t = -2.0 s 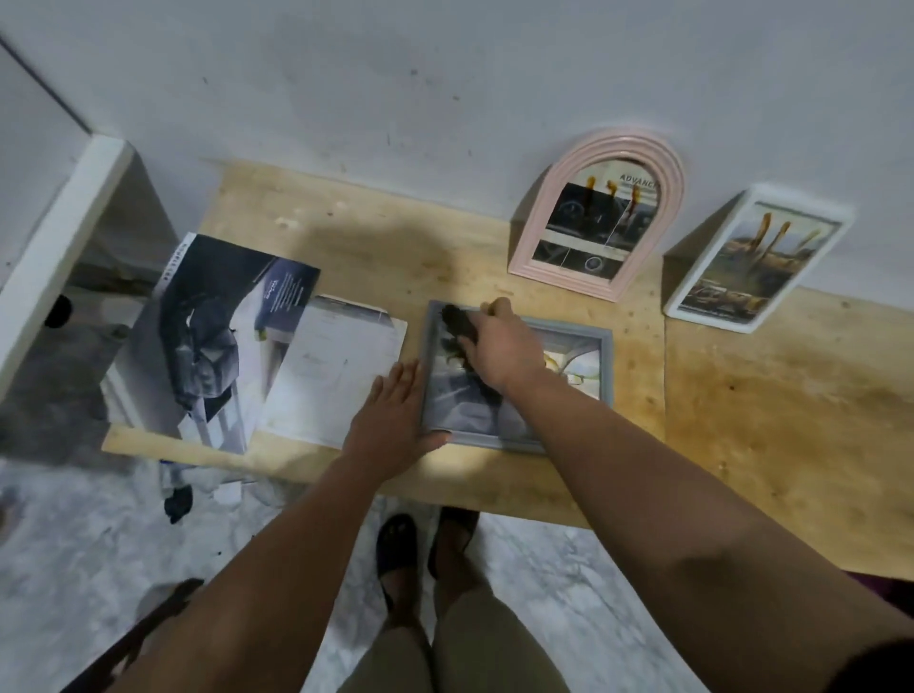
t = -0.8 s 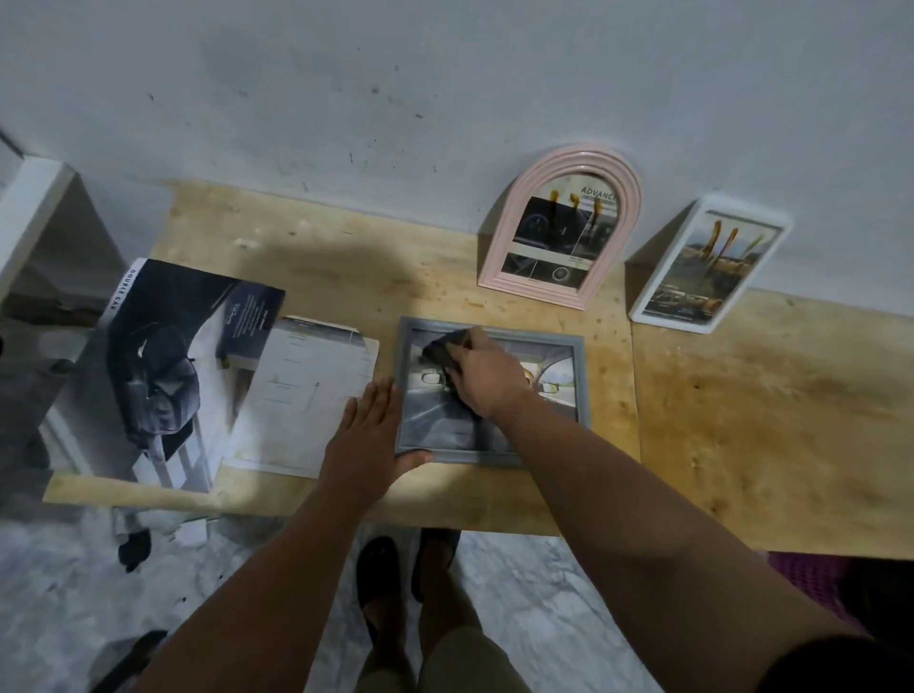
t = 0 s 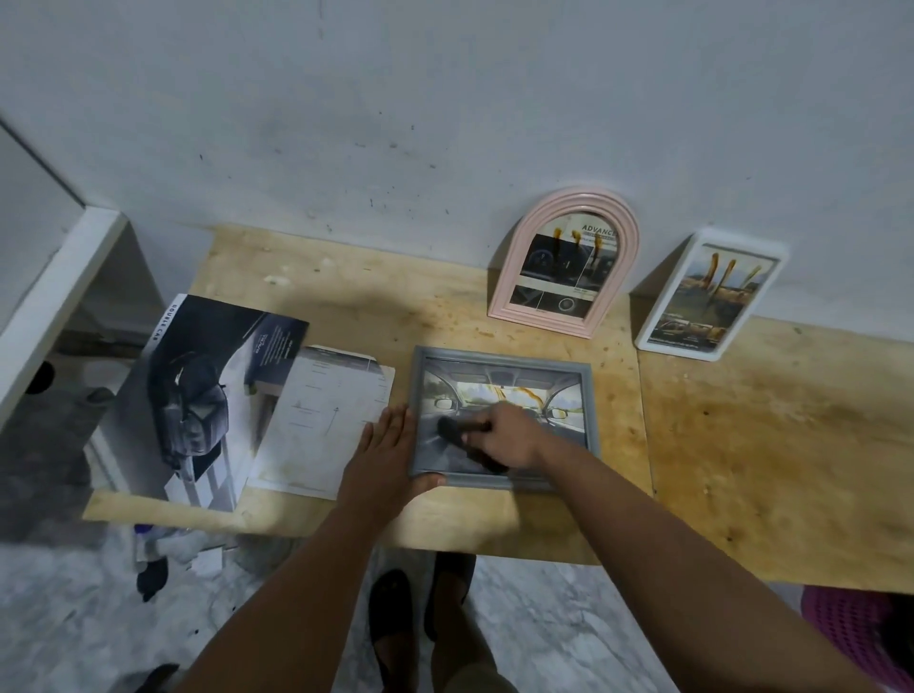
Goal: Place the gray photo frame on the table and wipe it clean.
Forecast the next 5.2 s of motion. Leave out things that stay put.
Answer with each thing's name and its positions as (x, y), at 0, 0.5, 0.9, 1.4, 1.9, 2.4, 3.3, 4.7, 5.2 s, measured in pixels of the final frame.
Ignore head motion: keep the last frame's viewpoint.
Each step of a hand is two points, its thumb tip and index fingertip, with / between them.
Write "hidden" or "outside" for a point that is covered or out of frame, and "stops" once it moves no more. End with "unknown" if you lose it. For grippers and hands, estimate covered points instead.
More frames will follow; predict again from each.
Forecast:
black wiping cloth: (463, 436) (442, 409) (439, 450) (478, 385) (473, 437) (506, 364) (513, 435) (492, 446) (525, 376)
left hand: (444, 476)/(406, 407) (446, 475)/(406, 406) (446, 476)/(407, 406) (446, 472)/(405, 404) (445, 473)/(406, 405) (447, 472)/(408, 405) (446, 470)/(408, 404) (463, 481)/(423, 394) (463, 481)/(427, 397)
right hand: (468, 436)/(460, 441) (461, 430)/(450, 405) (454, 466)/(442, 451) (492, 402)/(483, 381) (483, 451)/(479, 434) (525, 374)/(511, 359) (530, 426)/(515, 416) (502, 465)/(491, 451) (531, 385)/(526, 381)

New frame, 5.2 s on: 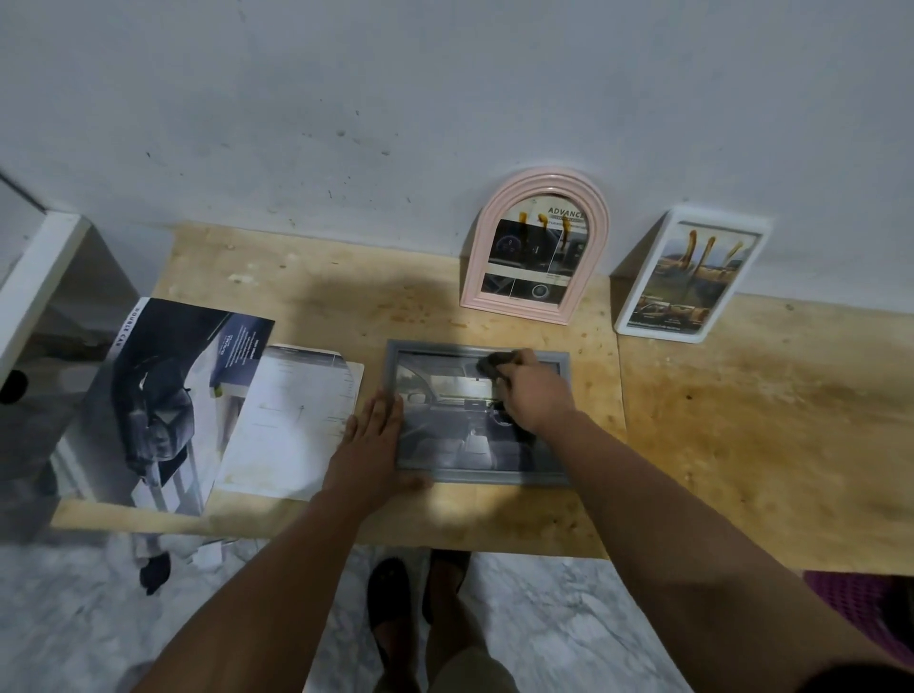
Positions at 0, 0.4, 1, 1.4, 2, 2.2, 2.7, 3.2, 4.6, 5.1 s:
black wiping cloth: (496, 367) (490, 412) (529, 366) (523, 393) (506, 447) (529, 395) (527, 414) (539, 468) (505, 459) (474, 407)
right hand: (500, 377)/(499, 373) (497, 422)/(492, 415) (543, 372)/(532, 361) (535, 431)/(520, 394) (517, 467)/(508, 456) (551, 401)/(533, 387) (535, 446)/(531, 422) (552, 457)/(528, 464) (498, 486)/(505, 466) (476, 420)/(480, 400)

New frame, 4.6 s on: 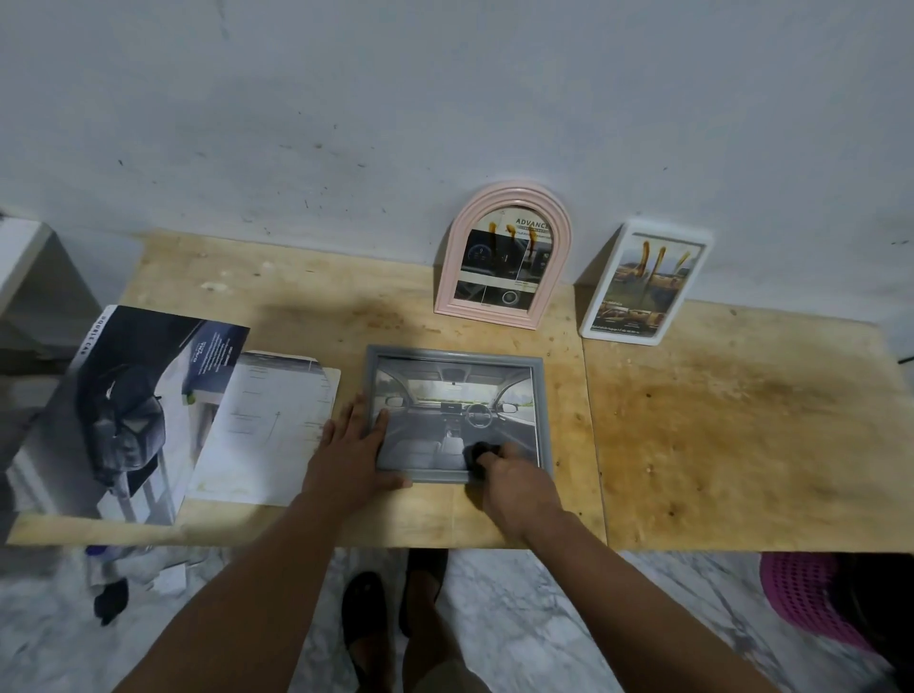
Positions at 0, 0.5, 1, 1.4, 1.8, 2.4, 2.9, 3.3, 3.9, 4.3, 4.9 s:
gray photo frame: (457, 414) (457, 414) (457, 414) (457, 414) (457, 414) (457, 414) (457, 414) (462, 418) (468, 410) (395, 362) (313, 255)
black wiping cloth: (480, 457) (449, 407) (428, 394) (408, 374) (382, 423) (610, 425) (614, 442) (624, 443) stops
left hand: (411, 476)/(383, 405) (414, 479)/(389, 400) (408, 470)/(356, 402) (400, 471)/(359, 399) (394, 469)/(360, 401) (395, 472)/(360, 402) (405, 462)/(369, 415) (421, 420)/(386, 398) (378, 383)/(359, 375) (298, 338)/(314, 345) (216, 236)/(215, 226)
right hand: (475, 482)/(480, 464) (452, 419)/(456, 400) (434, 425)/(431, 396) (424, 385)/(415, 370) (400, 457)/(386, 430) (625, 426)/(611, 420) (616, 444)/(633, 426) (537, 427)/(544, 415) (554, 407)/(544, 411) (496, 355)/(482, 359) (400, 273)/(416, 254)

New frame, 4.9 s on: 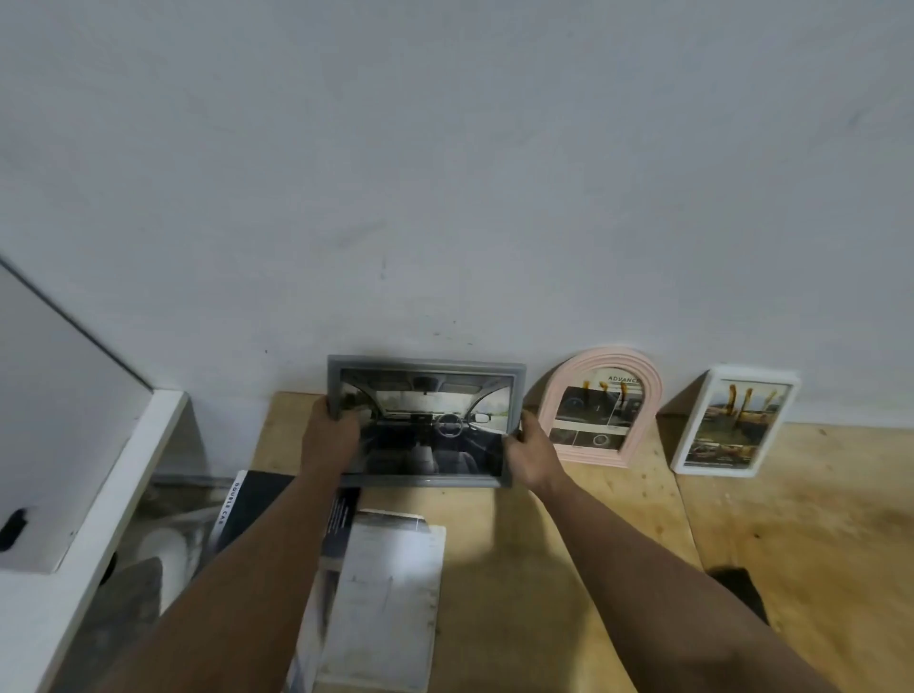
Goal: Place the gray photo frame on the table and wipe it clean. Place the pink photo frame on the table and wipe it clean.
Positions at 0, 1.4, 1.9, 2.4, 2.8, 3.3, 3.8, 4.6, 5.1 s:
gray photo frame: (426, 421) (414, 395) stops
pink arched photo frame: (600, 407) (600, 407) (607, 434) (627, 480) (617, 547) (577, 581) (584, 582) (577, 583) (574, 582)
brown arched backing board: hidden hidden hidden hidden (592, 529) (560, 574) stops
left hand: (351, 419)/(344, 404) (543, 442)/(534, 432) (555, 438)/(559, 442) (592, 480)/(590, 476) (631, 586)/(620, 573) (575, 683)/(581, 634) (540, 614)/(510, 566) (534, 600)/(496, 550) (538, 591)/(505, 552)
right hand: (507, 437)/(516, 412) (642, 464)/(637, 460) (666, 426)/(649, 433) (678, 452)/(653, 462) (680, 496)/(662, 502) (658, 566)/(640, 560) (651, 570)/(655, 585) (650, 581)/(656, 595) (649, 577)/(657, 587)

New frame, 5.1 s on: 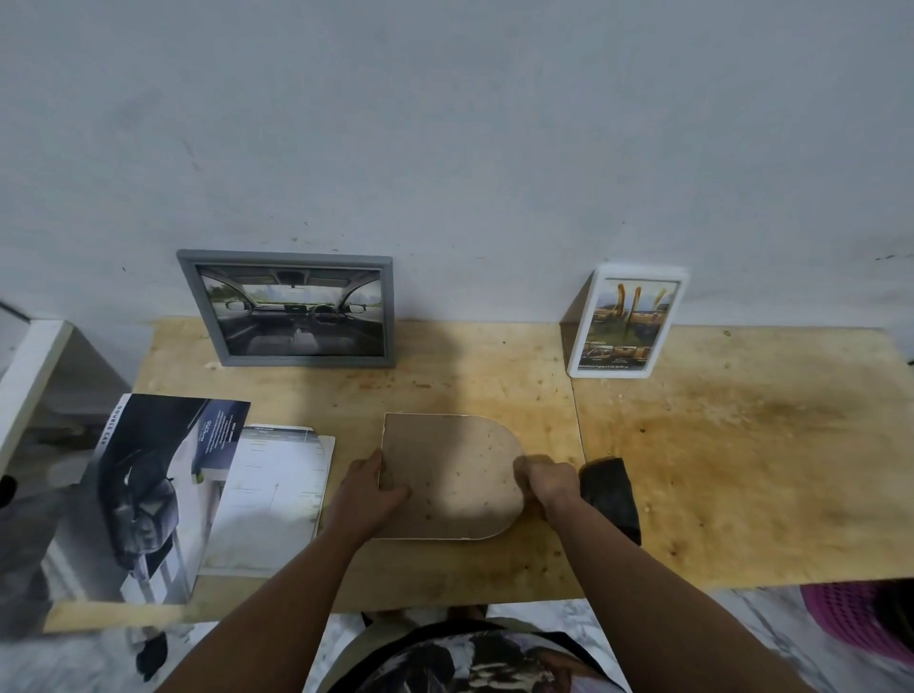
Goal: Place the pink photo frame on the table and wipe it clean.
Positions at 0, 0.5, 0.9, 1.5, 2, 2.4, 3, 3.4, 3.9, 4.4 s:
brown arched backing board: (450, 477) (452, 477) (460, 478) (494, 408) (483, 366) stops
arched car picture: hidden hidden hidden (450, 484) (450, 484) (450, 484) (455, 482) (455, 483) (457, 482) (477, 476)
left hand: (409, 486)/(389, 456) (410, 483)/(390, 456) (399, 486)/(388, 467) (390, 472)/(391, 479) (392, 470)/(393, 472) (394, 473)/(397, 475) (403, 485)/(401, 480) stops
right hand: (523, 469)/(528, 478) (523, 465)/(524, 477) (534, 463)/(519, 469) (570, 401)/(560, 406) (554, 351)/(564, 344) (499, 462)/(509, 460) (502, 466)/(518, 450) (503, 463)/(518, 454) (512, 464)/(516, 467) (536, 454)/(527, 450)

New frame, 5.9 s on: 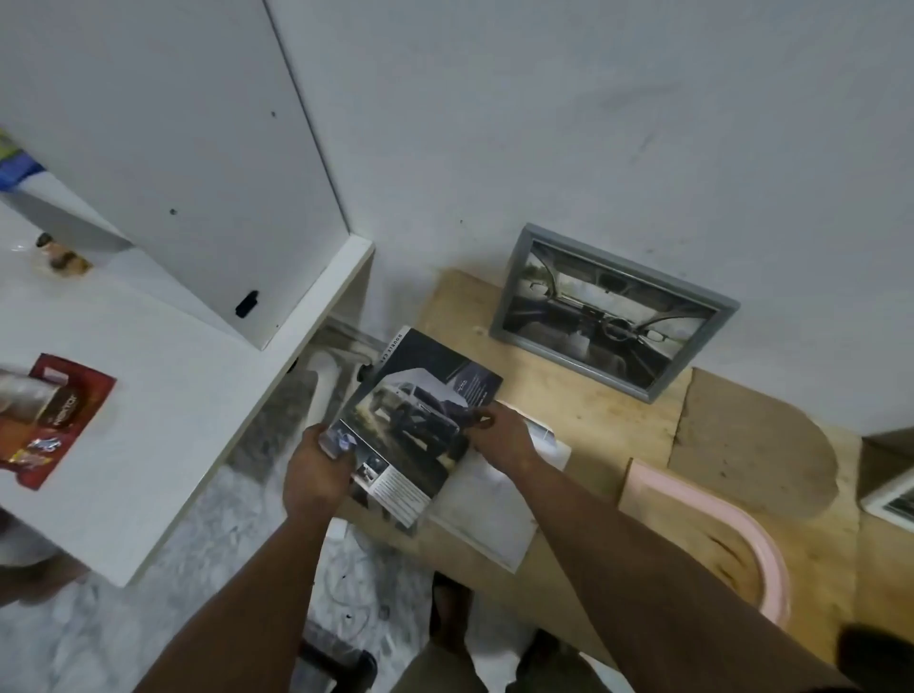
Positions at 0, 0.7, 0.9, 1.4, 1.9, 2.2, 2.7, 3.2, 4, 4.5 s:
pink arched photo frame: (707, 543) (707, 543) (707, 543) (707, 543) (707, 543) (707, 543) (696, 565) (699, 566) (700, 565) (691, 566)
brown arched backing board: (753, 446) (753, 446) (753, 446) (753, 446) (753, 446) (753, 446) (753, 446) (753, 446) (770, 451) (774, 503)
white-backed arched paper: (493, 497) (503, 481) (518, 478) (651, 488) (693, 552) (685, 560) (684, 559) (687, 561) (687, 561) (685, 574)
left hand: (353, 450)/(329, 427) (413, 473)/(391, 419) (412, 477)/(390, 424) (570, 460)/(553, 466) (625, 519)/(626, 499) (620, 538)/(620, 511) (637, 539)/(627, 508) (651, 519)/(636, 483) (654, 526)/(644, 492) (627, 522)/(609, 492)
right hand: (465, 435)/(463, 423) (531, 481)/(560, 425) (550, 482)/(574, 437) (689, 515)/(678, 493) (778, 623)/(777, 615) (762, 620)/(775, 613) (752, 616)/(774, 599) (822, 510)/(843, 518) (846, 514)/(843, 505) (864, 583)/(862, 564)

